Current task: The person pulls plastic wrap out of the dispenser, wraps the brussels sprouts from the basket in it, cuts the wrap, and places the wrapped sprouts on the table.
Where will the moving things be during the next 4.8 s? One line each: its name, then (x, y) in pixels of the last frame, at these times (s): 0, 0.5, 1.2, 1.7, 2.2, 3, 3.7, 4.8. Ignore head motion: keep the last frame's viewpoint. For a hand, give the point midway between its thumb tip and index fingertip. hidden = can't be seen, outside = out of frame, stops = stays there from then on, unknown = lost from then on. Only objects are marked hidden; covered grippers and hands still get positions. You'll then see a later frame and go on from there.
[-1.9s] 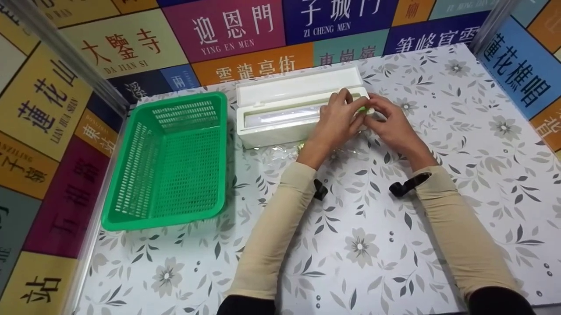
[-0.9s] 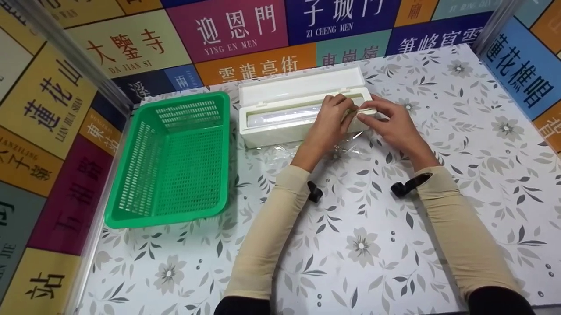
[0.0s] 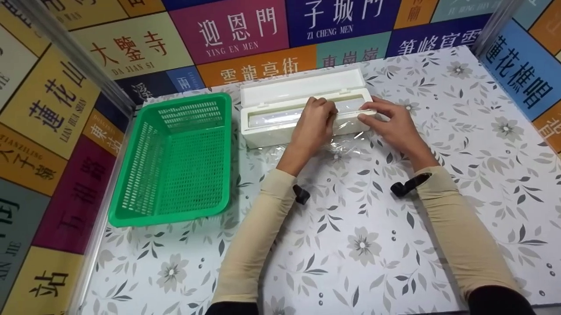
left hand: (341, 111) (323, 113) (316, 114) (304, 116) (298, 117) (286, 119) (278, 120) (267, 120)

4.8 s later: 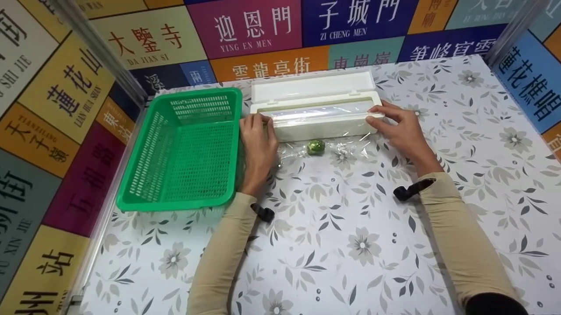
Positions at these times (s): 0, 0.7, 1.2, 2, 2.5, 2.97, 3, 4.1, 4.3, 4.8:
left hand: (276, 116) (276, 117) (274, 118) (266, 122) (285, 115) (298, 133) (298, 134) (276, 126) (275, 129) (275, 142)
right hand: (374, 111) (374, 111) (374, 111) (374, 111) (373, 111) (378, 102) (378, 101) (372, 114) (373, 117) (375, 137)

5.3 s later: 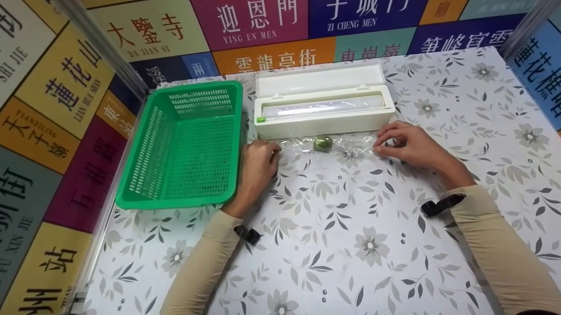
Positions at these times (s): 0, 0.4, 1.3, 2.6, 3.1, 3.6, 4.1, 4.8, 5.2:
brussels sprout: (323, 144) (323, 144) (323, 144) (321, 165) (318, 173) (319, 174) (321, 179) (322, 176) (322, 181)
sheet of clear plastic wrap: (330, 144) (329, 144) (327, 144) (336, 180) (318, 172) (314, 160) (318, 161) stops
left hand: (284, 147) (286, 147) (317, 138) (326, 162) (324, 175) (324, 173) (323, 165) (326, 173) (324, 168)
right hand: (381, 146) (379, 141) (344, 134) (340, 167) (334, 178) stops

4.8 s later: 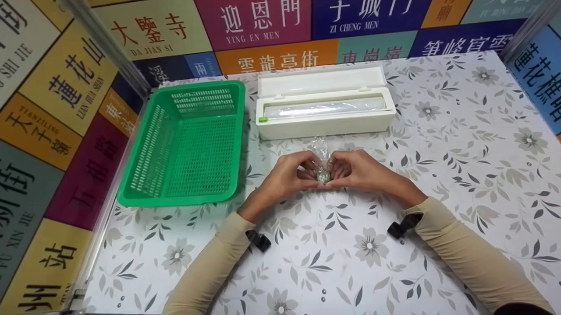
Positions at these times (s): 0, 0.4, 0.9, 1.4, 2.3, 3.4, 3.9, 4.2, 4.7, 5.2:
left hand: (327, 173) (325, 169) (324, 166) stops
right hand: (334, 177) (332, 175) (333, 173) (331, 172) (329, 160) (327, 157) (330, 159) stops

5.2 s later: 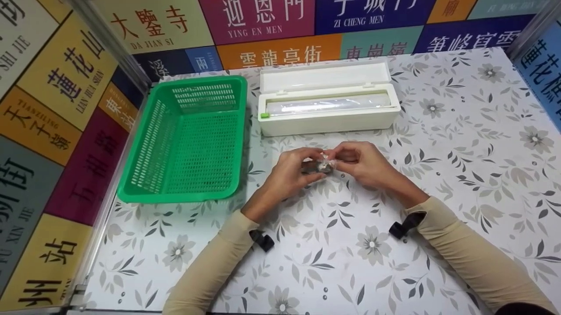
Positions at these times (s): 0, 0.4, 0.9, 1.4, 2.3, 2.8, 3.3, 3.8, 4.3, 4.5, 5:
brussels sprout: (323, 166) (325, 163) (322, 160) (324, 158) (329, 152) (325, 158) (324, 164) (325, 166) (325, 171) stops
sheet of clear plastic wrap: (324, 164) (325, 161) (322, 158) (324, 156) (330, 151) (325, 157) (324, 164) (325, 166) (325, 171) stops
left hand: (330, 162) (330, 157) (328, 154) (327, 148) (336, 147) (331, 153) (329, 161) (331, 165) (332, 169) (334, 166) (332, 158)
right hand: (334, 160) (334, 156) (332, 158) (333, 155) (337, 145) (334, 152) (330, 164) (332, 163) (334, 162) (335, 161) (336, 158)

